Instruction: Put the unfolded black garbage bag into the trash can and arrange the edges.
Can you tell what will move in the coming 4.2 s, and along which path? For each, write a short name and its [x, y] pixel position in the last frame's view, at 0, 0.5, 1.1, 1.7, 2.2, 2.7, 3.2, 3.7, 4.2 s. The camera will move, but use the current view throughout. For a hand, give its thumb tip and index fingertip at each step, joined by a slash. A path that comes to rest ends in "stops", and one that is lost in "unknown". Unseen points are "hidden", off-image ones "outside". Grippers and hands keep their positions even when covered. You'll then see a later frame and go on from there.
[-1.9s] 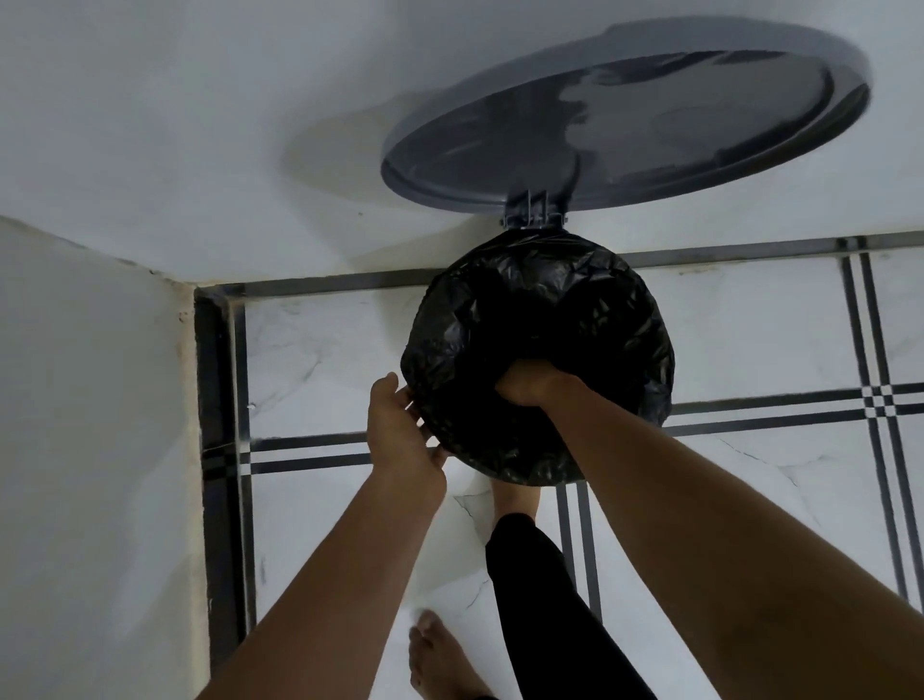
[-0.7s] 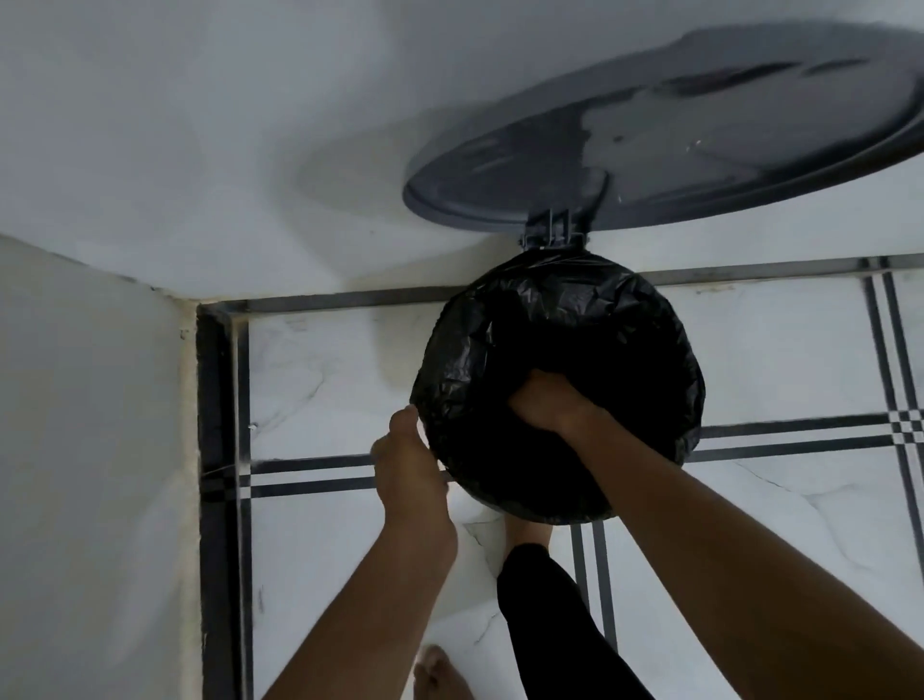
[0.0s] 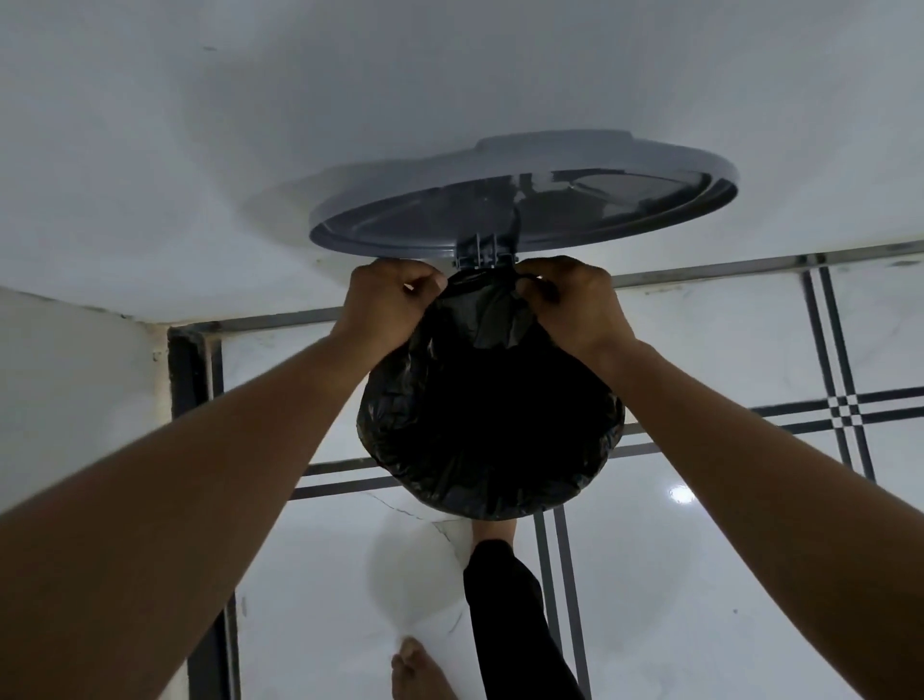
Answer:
left hand: [440, 279]/[440, 280] [414, 290]/[421, 288] [393, 326]/[397, 324] [367, 417]/[364, 408] [373, 434]/[373, 423] [419, 495]/[402, 444] [422, 483]/[419, 474] [437, 511]/[432, 476] [457, 506]/[437, 490]
right hand: [525, 283]/[518, 272] [518, 274]/[536, 290] [563, 292]/[559, 311] [624, 425]/[613, 416] [613, 420]/[595, 414] [614, 432]/[595, 414] [598, 462]/[586, 432] [596, 458]/[587, 438] [582, 474]/[581, 469]

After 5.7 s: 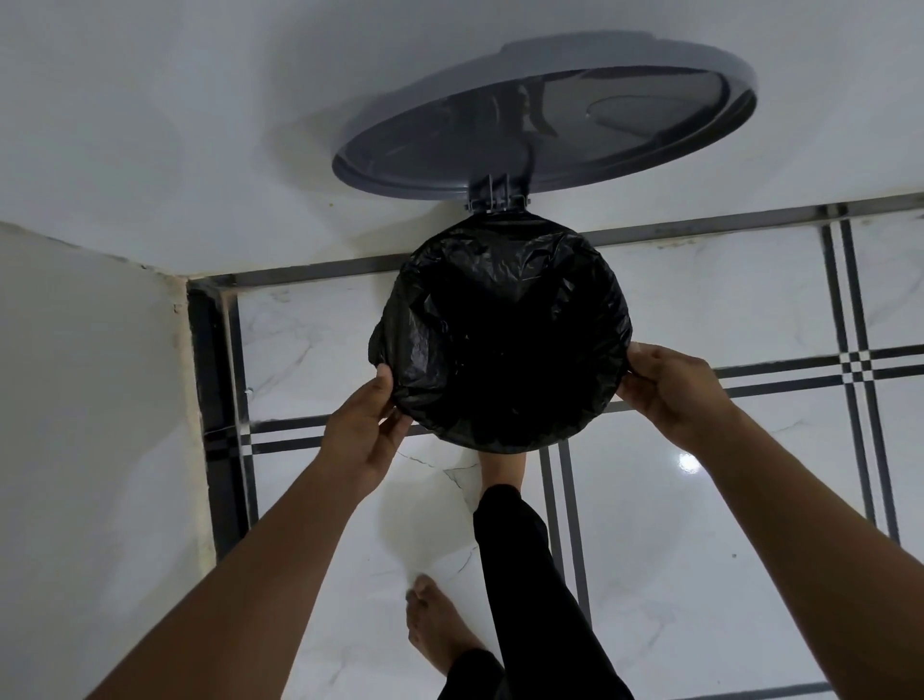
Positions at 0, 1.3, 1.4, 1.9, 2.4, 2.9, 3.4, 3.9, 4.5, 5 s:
left hand: [388, 367]/[405, 374] [381, 370]/[409, 374] [383, 362]/[414, 366] [397, 381]/[401, 375] [371, 360]/[403, 362] [376, 360]/[412, 365] [358, 330]/[365, 328] [415, 239]/[415, 273] [378, 322]/[370, 341] [386, 383]/[391, 366]
right hand: [626, 358]/[613, 356] [632, 332]/[596, 354] [635, 326]/[589, 353] [623, 345]/[606, 351] [630, 333]/[587, 358] [630, 343]/[583, 358] [627, 289]/[624, 282] [535, 205]/[548, 242] [652, 311]/[642, 308] [624, 379]/[610, 367]

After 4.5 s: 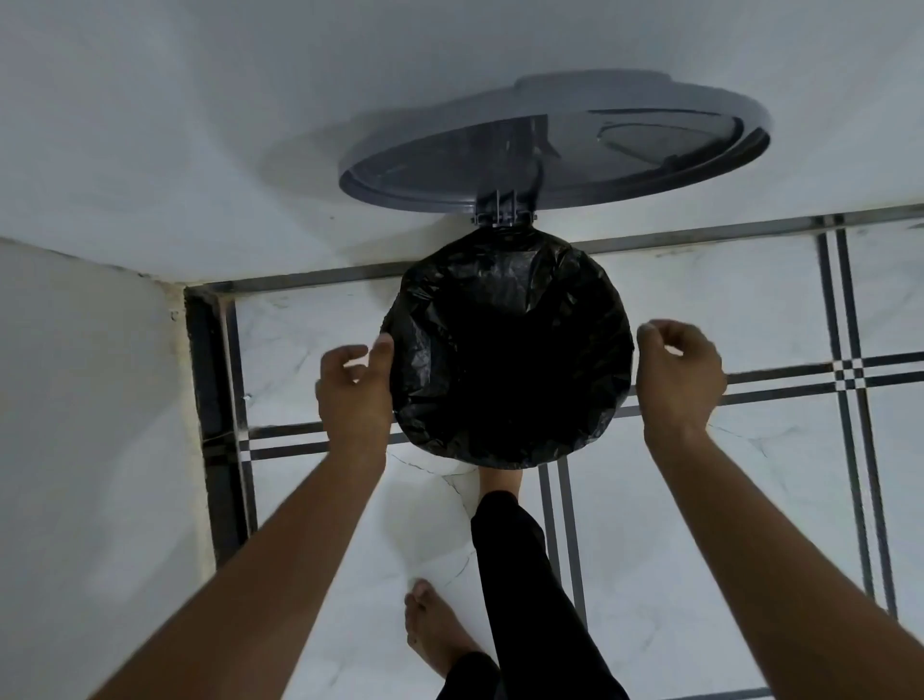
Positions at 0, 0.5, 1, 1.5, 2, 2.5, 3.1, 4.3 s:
black garbage bag: [508, 346] [506, 346] [508, 347] [507, 347] [514, 344] [515, 340] [509, 343] [529, 489]
gray round trash can lid: [554, 146] [554, 146] [554, 146] [554, 146] [554, 146] [554, 146] [554, 146] [526, 335]
left hand: [379, 337]/[371, 355] [387, 396]/[392, 379] [385, 381]/[412, 383] [379, 372]/[413, 374] [380, 372]/[413, 375] [384, 376]/[417, 375] [377, 378]/[403, 382] [499, 463]/[497, 403]
right hand: [652, 328]/[643, 325] [623, 393]/[609, 381] [623, 368]/[609, 373] [644, 353]/[628, 370] [478, 372]/[485, 367] [481, 358]/[489, 359] [479, 348]/[483, 355] [568, 469]/[589, 390]

